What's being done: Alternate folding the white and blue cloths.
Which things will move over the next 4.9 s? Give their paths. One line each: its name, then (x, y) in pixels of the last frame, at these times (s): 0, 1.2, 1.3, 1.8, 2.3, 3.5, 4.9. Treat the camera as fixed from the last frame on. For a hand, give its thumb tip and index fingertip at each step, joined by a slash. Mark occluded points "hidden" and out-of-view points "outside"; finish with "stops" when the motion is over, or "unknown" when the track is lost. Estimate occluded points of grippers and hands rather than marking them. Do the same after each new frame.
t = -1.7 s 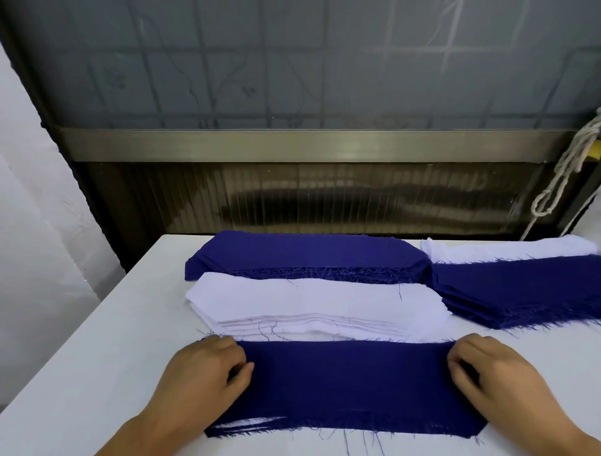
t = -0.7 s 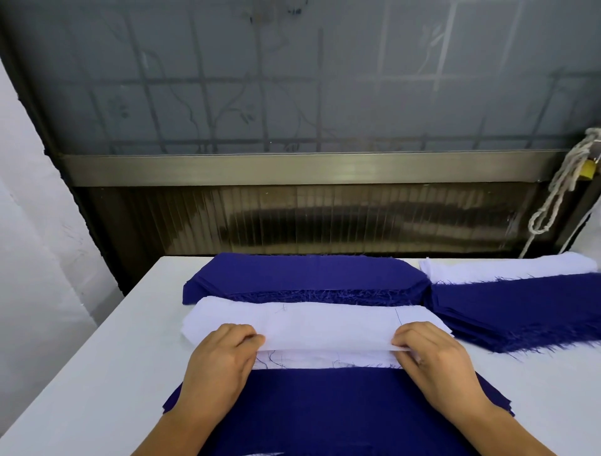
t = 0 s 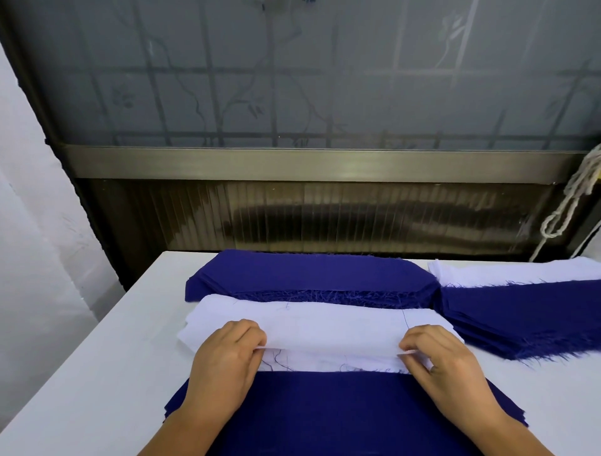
white cloth piece: (327, 329) (352, 357) (354, 375) (348, 417) (348, 417) (342, 416) hidden
white cloth piece: hidden (332, 334) (332, 334) (332, 334) (332, 334) (334, 338) (350, 413)
left hand: (255, 358)/(262, 350) (236, 355)/(246, 356) (229, 384)/(246, 386) (227, 439)/(247, 436) (240, 433)/(241, 431) (257, 354)/(260, 354) (251, 423)/(257, 427)
right hand: (402, 362)/(403, 356) (484, 361)/(470, 357) (488, 384)/(475, 382) (468, 424)/(453, 423) (464, 445)/(454, 437) (427, 375)/(420, 367) (468, 423)/(453, 422)

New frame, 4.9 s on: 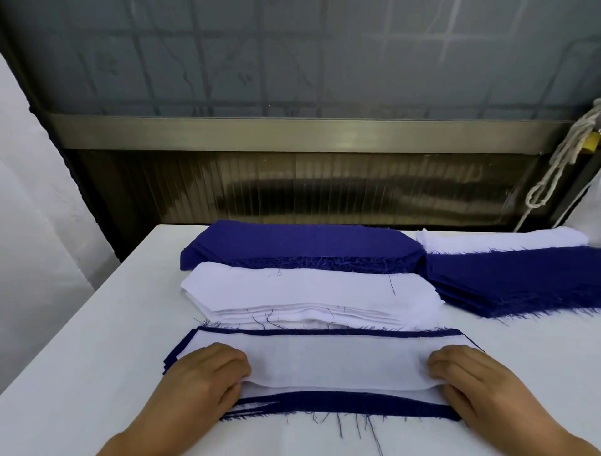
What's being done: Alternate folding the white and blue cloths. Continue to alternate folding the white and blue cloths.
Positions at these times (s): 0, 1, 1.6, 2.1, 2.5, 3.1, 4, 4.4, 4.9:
blue cloth piece: (305, 242) (305, 242) (306, 241) (312, 249) (317, 246) (331, 303) (332, 364) stops
left hand: (244, 370)/(250, 377) (244, 297)/(247, 300) (238, 278)/(253, 264) (258, 264)/(256, 261) (238, 260)/(246, 254) (227, 287)/(235, 293) (224, 380)/(234, 380) (222, 382)/(236, 385) (238, 380)/(236, 392)
right hand: (442, 368)/(430, 370) (407, 314)/(402, 305) (381, 261)/(374, 258) (376, 264)/(374, 261) (396, 268)/(392, 266) (436, 305)/(439, 306) (493, 400)/(456, 378) (481, 396)/(451, 376) (471, 359)/(455, 364)

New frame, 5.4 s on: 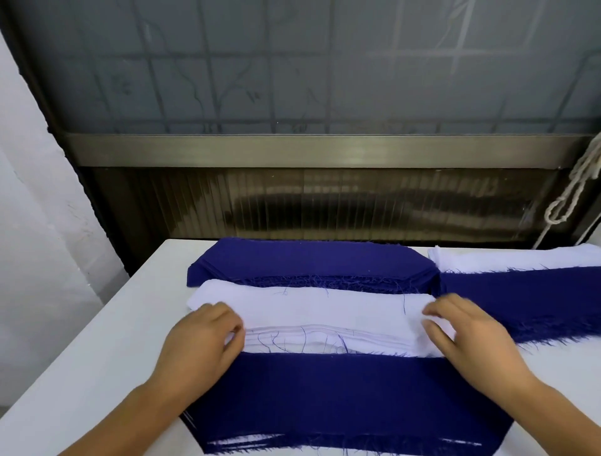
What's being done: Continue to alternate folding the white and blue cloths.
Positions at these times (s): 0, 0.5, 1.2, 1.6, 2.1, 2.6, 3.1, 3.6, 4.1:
blue cloth piece: (315, 259) (315, 258) (318, 258) (322, 250) (337, 388) (343, 393) (341, 397) (342, 409) (345, 416)
left hand: (240, 332)/(237, 338) (250, 286)/(265, 269) (260, 275)/(266, 274) (240, 257)/(247, 253) (237, 352)/(245, 357) (223, 411)/(237, 402) (219, 406)/(234, 404) (240, 418)/(237, 413) (235, 348)/(228, 356)
right hand: (427, 329)/(424, 321) (393, 283)/(386, 278) (387, 277)/(386, 279) (401, 259)/(399, 258) (433, 354)/(430, 363) (463, 398)/(453, 404) (469, 407)/(455, 416) (454, 423)/(459, 428) (445, 356)/(455, 361)

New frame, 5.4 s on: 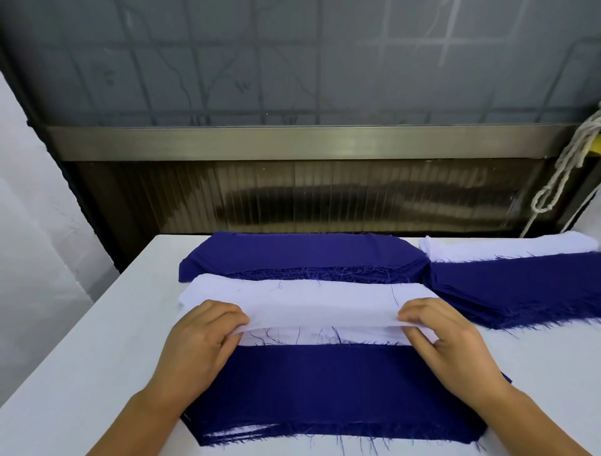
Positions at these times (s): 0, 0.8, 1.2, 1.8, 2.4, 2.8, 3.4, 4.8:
white cloth piece: (319, 307) (338, 371) (338, 377) (339, 378) (337, 378) (337, 378) (337, 378) hidden
white cloth piece: hidden (314, 301) (314, 301) (314, 301) (316, 299) (317, 301) (319, 305) (336, 377)
left hand: (244, 327)/(248, 327) (228, 387)/(239, 387) (222, 399)/(233, 395) (248, 404)/(248, 403) (253, 318)/(253, 291) (238, 328)/(250, 316) (246, 322)/(247, 324) (244, 391)/(249, 403)
right hand: (408, 330)/(399, 323) (466, 367)/(445, 362) (482, 386)/(456, 376) (474, 372)/(453, 370) (384, 330)/(374, 306) (389, 320)/(384, 320) (401, 333)/(392, 328) (457, 373)/(447, 388)

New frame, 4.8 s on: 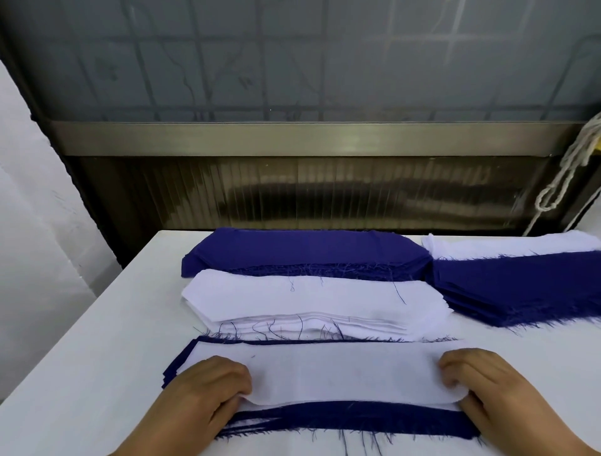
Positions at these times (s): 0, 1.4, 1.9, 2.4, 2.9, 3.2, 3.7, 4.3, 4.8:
blue cloth piece: (308, 247) (310, 248) (313, 249) (316, 251) (338, 356) (339, 297) (337, 371) (338, 373) (335, 378)
left hand: (246, 385)/(251, 397) (251, 264)/(265, 241) (233, 280)/(243, 280) (242, 264)/(251, 262) (238, 350)/(247, 353) (228, 297)/(236, 297) (225, 395)/(235, 389) (237, 385)/(244, 398) (265, 380)/(262, 384)
right hand: (459, 369)/(449, 385) (385, 265)/(376, 248) (386, 260)/(380, 259) (397, 268)/(388, 268) (437, 350)/(424, 353) (457, 297)/(450, 295) (451, 376)/(441, 383) (466, 391)/(452, 391) (400, 389)/(392, 382)

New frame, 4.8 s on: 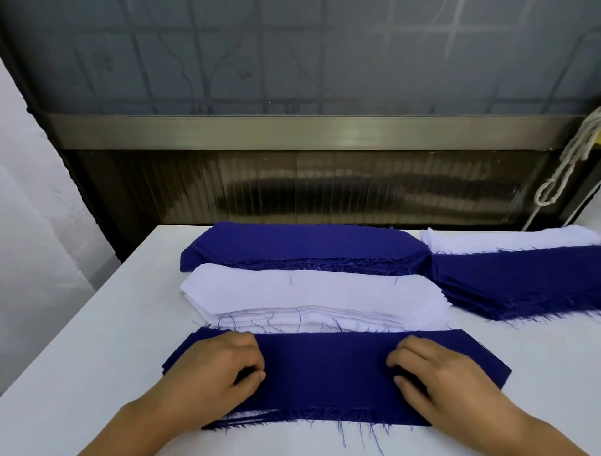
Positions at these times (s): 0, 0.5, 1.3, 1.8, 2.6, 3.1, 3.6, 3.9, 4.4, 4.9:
blue cloth piece: (307, 243) (307, 243) (308, 240) (311, 244) (332, 301) (334, 355) (336, 366) (335, 366) (337, 373) (338, 372)
left hand: (264, 372)/(261, 376) (245, 313)/(242, 318) (234, 278)/(243, 270) (246, 270)/(247, 261) (235, 307)/(242, 305) (230, 320)/(240, 320) (234, 391)/(240, 386) (231, 396)/(240, 389) (229, 394)/(238, 389) (236, 381)/(243, 387)
right hand: (398, 381)/(390, 374) (420, 322)/(424, 326) (386, 262)/(383, 256) (383, 264)/(384, 263) (428, 309)/(425, 308) (433, 320)/(432, 326) (480, 392)/(451, 373) (505, 369)/(465, 347) (519, 385)/(480, 351) (513, 377)/(476, 359)

